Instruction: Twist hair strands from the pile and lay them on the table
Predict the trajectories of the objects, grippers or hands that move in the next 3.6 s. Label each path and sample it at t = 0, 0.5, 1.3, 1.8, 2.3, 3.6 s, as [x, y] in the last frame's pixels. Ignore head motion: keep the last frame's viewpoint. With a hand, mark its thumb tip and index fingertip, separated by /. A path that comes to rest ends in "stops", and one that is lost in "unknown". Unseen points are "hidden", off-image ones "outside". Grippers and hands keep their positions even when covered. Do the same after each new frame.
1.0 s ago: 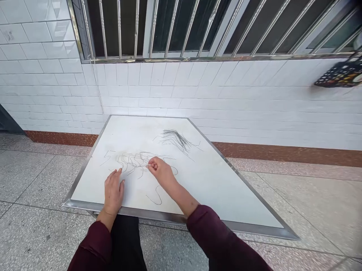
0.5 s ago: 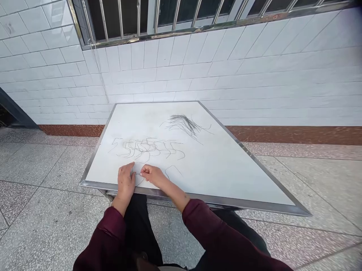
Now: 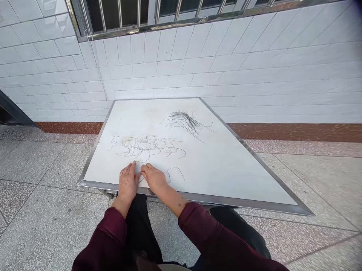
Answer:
thin dark hair strand: [139, 172] [139, 172] [140, 172] [140, 171] [137, 165] [140, 186]
left hand: [138, 173]/[136, 162] [141, 174]/[136, 162] [146, 176]/[137, 161] [144, 176]/[137, 160] [140, 172]/[131, 160] [143, 192]/[131, 174]
right hand: [142, 171]/[141, 173] [143, 168]/[142, 161] [143, 170]/[141, 163] [140, 167]/[139, 162] [142, 160]/[138, 161] [142, 178]/[140, 178]

